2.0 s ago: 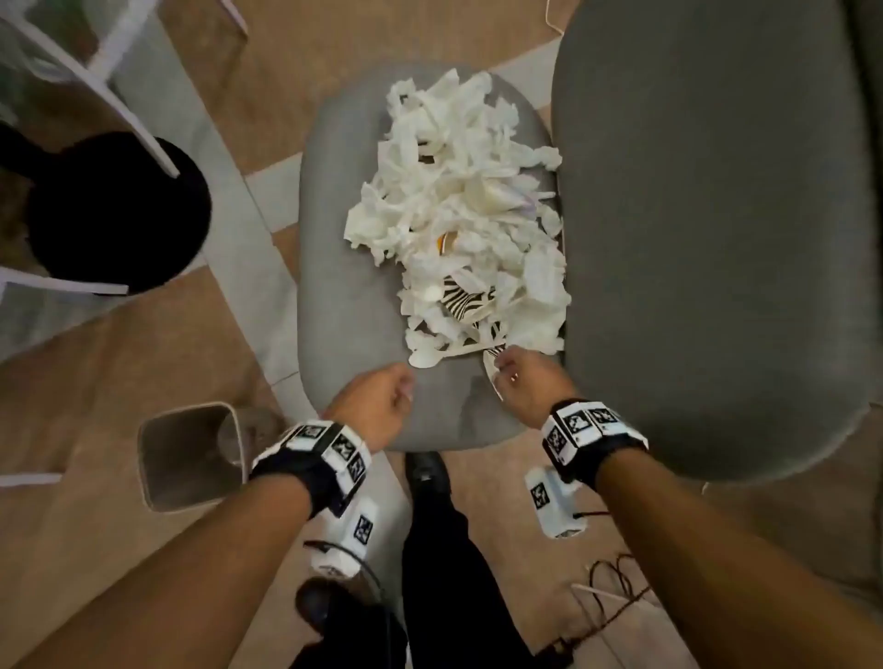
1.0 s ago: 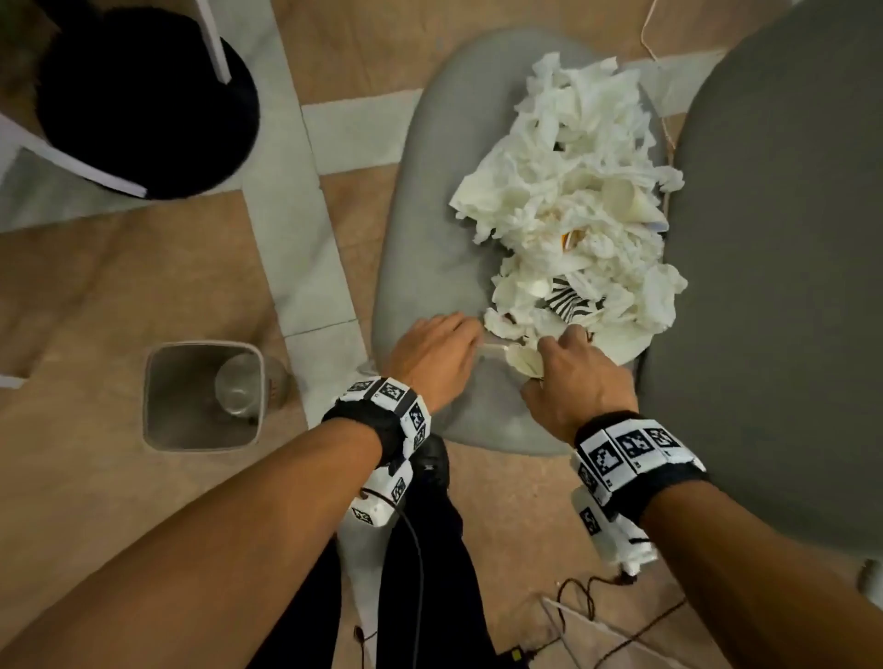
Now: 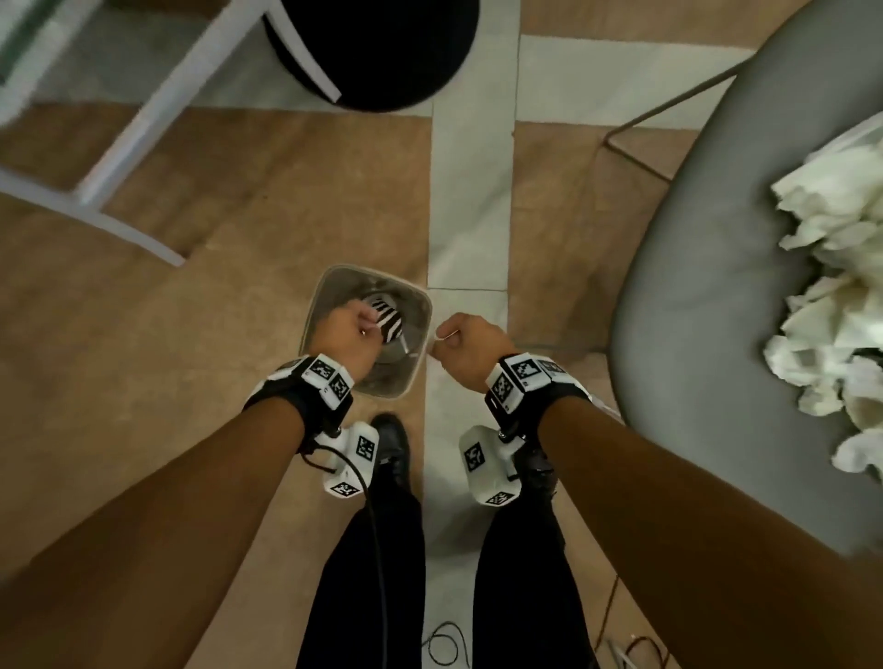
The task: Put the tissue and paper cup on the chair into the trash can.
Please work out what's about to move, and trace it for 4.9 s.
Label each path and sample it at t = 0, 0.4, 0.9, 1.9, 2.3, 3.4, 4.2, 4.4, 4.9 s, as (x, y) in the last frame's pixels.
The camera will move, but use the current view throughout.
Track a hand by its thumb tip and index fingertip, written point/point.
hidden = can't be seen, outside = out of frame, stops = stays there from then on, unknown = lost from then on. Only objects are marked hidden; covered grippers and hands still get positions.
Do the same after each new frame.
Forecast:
zebra-striped paper cup: outside outside outside (759, 343) (453, 350) hidden hidden hidden hidden
torn white tissue: hidden (803, 355) (803, 355) (594, 350) (378, 362) hidden hidden hidden hidden
orange paper cup with tissue: outside outside outside outside outside outside outside (743, 285) (384, 349)
left hand: (372, 330)/(379, 324) (700, 293)/(710, 279) outside (652, 306)/(627, 327) (357, 306)/(356, 312) (834, 247)/(835, 230) outside/(875, 234) (751, 260)/(735, 256) (335, 321)/(338, 333)
right hand: (431, 346)/(438, 341) (725, 342)/(707, 337) outside (795, 349)/(784, 337) (466, 334)/(471, 319) outside outside outside (437, 345)/(426, 307)

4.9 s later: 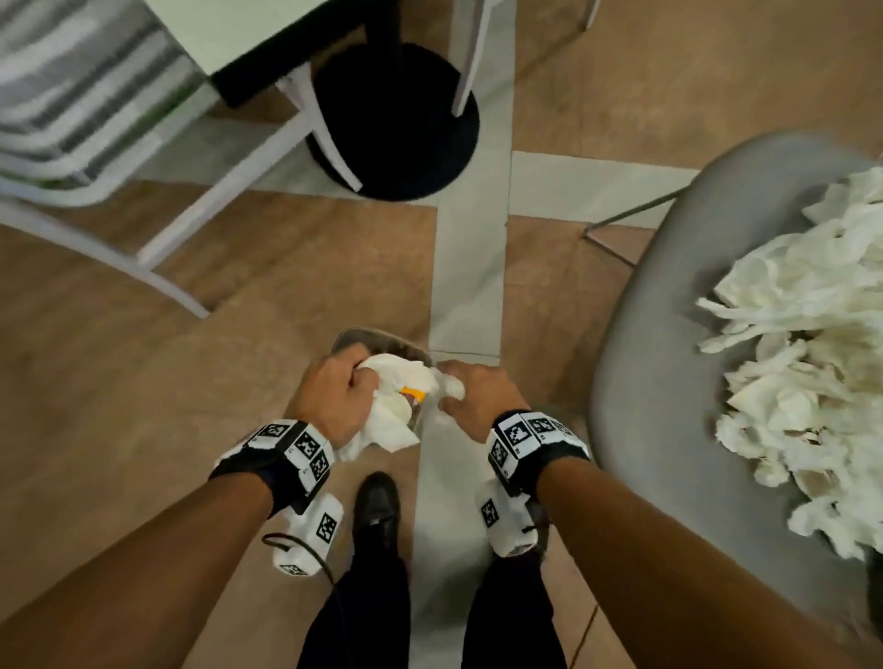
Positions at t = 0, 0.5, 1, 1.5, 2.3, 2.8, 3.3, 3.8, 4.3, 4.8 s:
orange paper cup with tissue: (400, 399) (367, 379) (408, 381) (408, 381) (408, 381) (408, 381) (408, 381) hidden hidden hidden
crumpled white tissue: hidden hidden (782, 413) (782, 413) (775, 425) (649, 399) (500, 383) (376, 380) (401, 378) (401, 378)
left hand: (366, 370)/(367, 381) (345, 382)/(339, 387) (416, 359)/(417, 360) (735, 436)/(743, 402) (751, 422)/(773, 387) (642, 396)/(646, 376) (503, 394)/(500, 367) (356, 398)/(346, 368) (388, 369)/(392, 354) (669, 413)/(676, 404)
right hand: (447, 397)/(439, 365) (362, 375)/(403, 362) (482, 387)/(478, 396) (794, 453)/(775, 444) (840, 487)/(843, 453) (744, 437)/(725, 412) (514, 408)/(518, 367) (385, 407)/(405, 362) (433, 398)/(436, 397) (715, 442)/(703, 437)

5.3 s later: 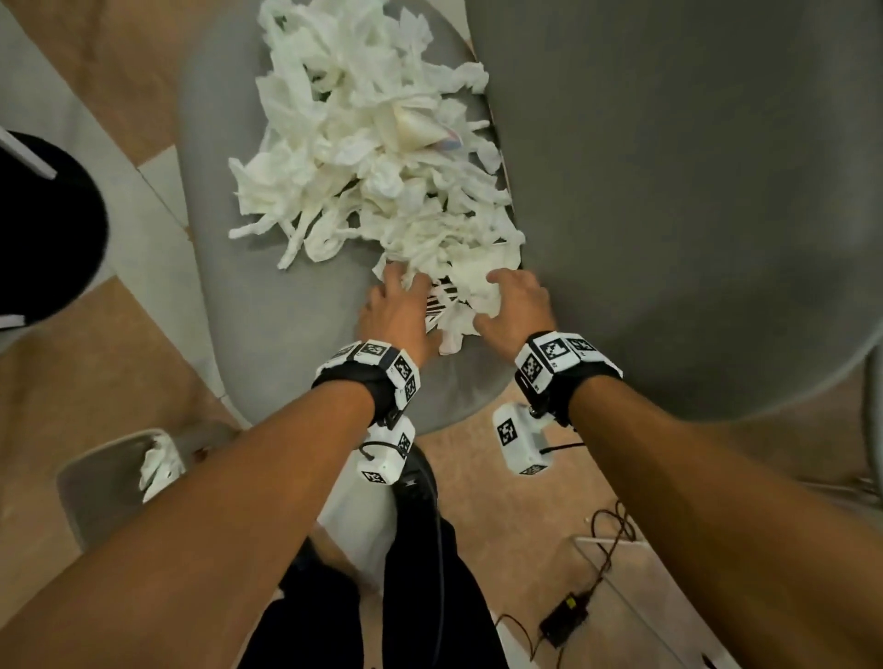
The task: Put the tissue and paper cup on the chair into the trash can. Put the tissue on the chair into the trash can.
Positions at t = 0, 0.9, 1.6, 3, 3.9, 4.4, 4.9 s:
gray trash can: (121, 486) (121, 486) (121, 486) (197, 427) (184, 470) (149, 464) (149, 464)
striped paper cup with tissue: (444, 303) (293, 382) (79, 504) (193, 449) stops
small tissue scrap: hidden hidden (107, 444) (327, 378) (166, 470) hidden hidden
small tissue wad: hidden hidden hidden hidden hidden (336, 312) (376, 264)
flattened white paper cup: (483, 269) (483, 269) (483, 269) (483, 269) (483, 269) (483, 269) (474, 239)
left hand: (445, 341)/(427, 293) (283, 422)/(253, 406) (67, 537)/(21, 544) (159, 472)/(141, 449) (159, 513)/(150, 499) (123, 469)/(138, 457) (382, 315)/(392, 264)
right hand: (481, 318)/(489, 282) (336, 382)/(316, 317) (96, 497)/(108, 463) (318, 414)/(324, 404) (171, 474)/(173, 473) (170, 448)/(165, 448) (446, 254)/(457, 235)

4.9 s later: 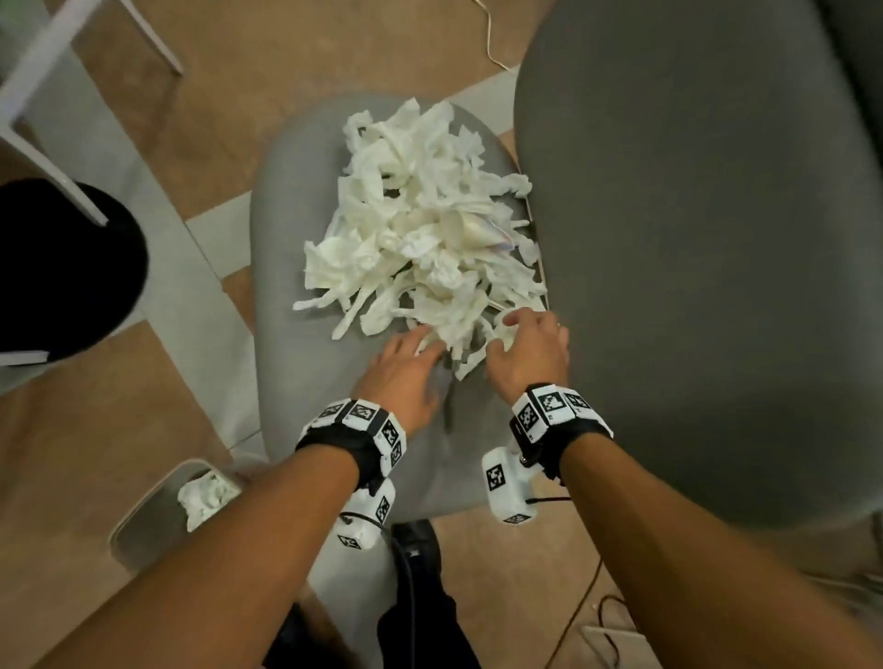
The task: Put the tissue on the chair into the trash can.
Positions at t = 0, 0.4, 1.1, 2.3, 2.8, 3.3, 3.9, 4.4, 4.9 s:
gray trash can: (168, 517) (168, 517) (168, 517) (187, 506) (148, 465) (168, 482) (223, 549) (249, 559) (249, 559)
small tissue wad: (425, 343) (395, 390) (246, 463) hidden hidden hidden hidden hidden hidden
flattened white paper cup: (513, 326) (511, 341) (284, 439) (172, 523) (172, 523) (172, 523) (172, 523) hidden hidden
small tissue scrap: hidden hidden (240, 411) (251, 440) (214, 434) (168, 426) hidden hidden hidden
bunch of tissue strips: hidden hidden hidden hidden hidden hidden hidden (333, 309) (376, 306)
left hand: (429, 393)/(440, 345) (387, 406)/(389, 384) (227, 472)/(241, 480) (92, 537)/(84, 530) (51, 495)/(38, 481) (72, 522)/(62, 510) (122, 578)/(107, 560) (249, 377)/(252, 349) (356, 295)/(367, 293)
right hand: (494, 342)/(504, 324) (490, 359)/(538, 310) (283, 455)/(271, 402) (257, 442)/(263, 434) (276, 436)/(288, 431) (163, 408)/(172, 422) (180, 531)/(189, 528) (308, 383)/(317, 376) (439, 282)/(491, 225)

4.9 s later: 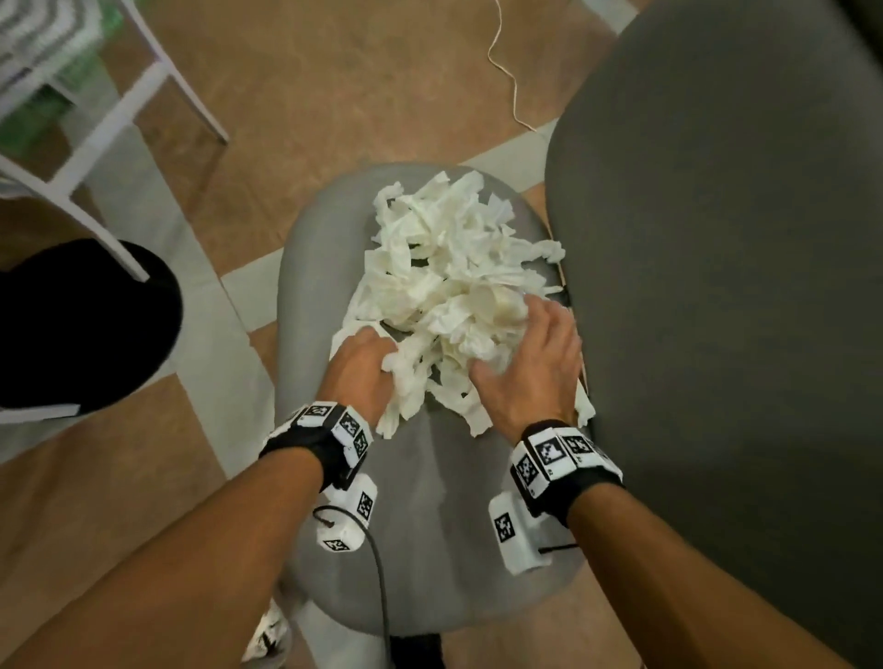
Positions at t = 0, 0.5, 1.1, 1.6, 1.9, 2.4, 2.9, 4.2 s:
bunch of tissue strips: (403, 379) (366, 414) (255, 516) (186, 600) (213, 615) (250, 620) (250, 620) hidden
pink-and-blue paper cup with tissue: (499, 308) (499, 308) (499, 308) (499, 308) (499, 308) (499, 308) (499, 308) (235, 523)
left hand: (382, 369)/(395, 367) (359, 404)/(345, 444) (242, 529)/(243, 561) (125, 617)/(149, 601) outside/(177, 640) (126, 635)/(149, 624) (336, 347)/(347, 309) (224, 510)/(230, 492)
right hand: (472, 361)/(528, 303) (453, 361)/(466, 357) (217, 607)/(206, 626) (167, 639)/(164, 623) (217, 648)/(214, 646) (208, 613)/(206, 619) (376, 402)/(370, 396) (246, 522)/(266, 501)

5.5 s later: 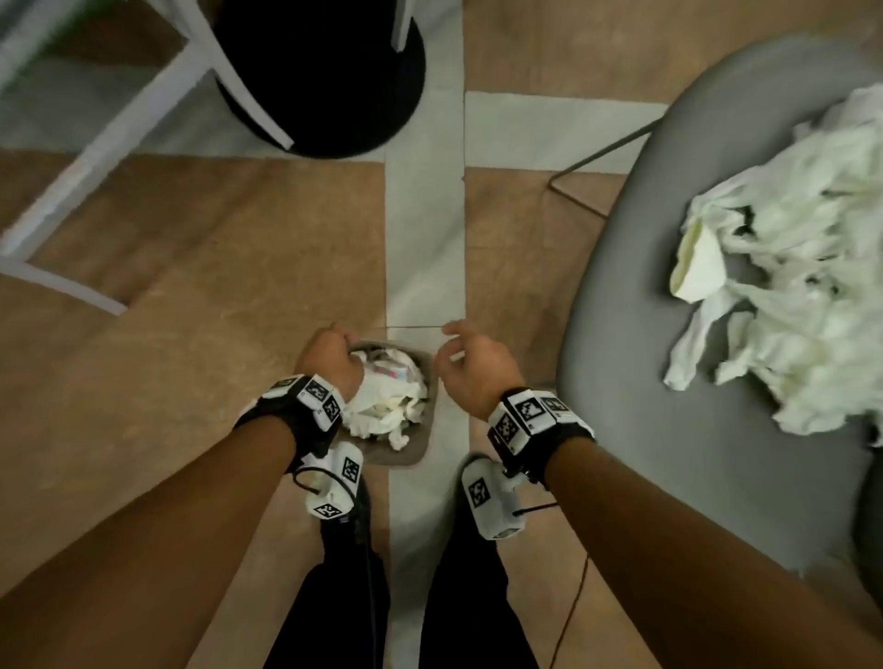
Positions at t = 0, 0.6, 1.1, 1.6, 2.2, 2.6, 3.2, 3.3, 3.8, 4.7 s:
crushed white paper cup: (697, 262) (712, 265) (674, 303) (571, 307) (403, 330) (353, 403) (396, 386) (396, 386) hidden hidden
long tissue strip: (694, 338) (732, 306) (756, 285) (702, 298) (457, 351) (381, 428) (393, 425) (393, 425) hidden hidden
white tissue wad: hidden hidden hidden (807, 351) (807, 351) (807, 351) (807, 351) (807, 351) (813, 351) (727, 354)
left hand: (349, 358)/(356, 348) (708, 311)/(750, 259) (680, 319)/(696, 281) (595, 329)/(593, 295) (412, 352)/(402, 325) (362, 418)/(349, 402) (356, 378)/(368, 375) (397, 352)/(410, 354) (804, 379)/(850, 317) (726, 369)/(723, 333)
right hand: (438, 355)/(442, 335) (728, 353)/(737, 308) (764, 340)/(741, 338) (613, 333)/(603, 300) (482, 333)/(482, 318) (381, 406)/(388, 391) (430, 374)/(426, 362) (468, 360)/(456, 352) (862, 388)/(860, 359) (759, 382)/(784, 318)

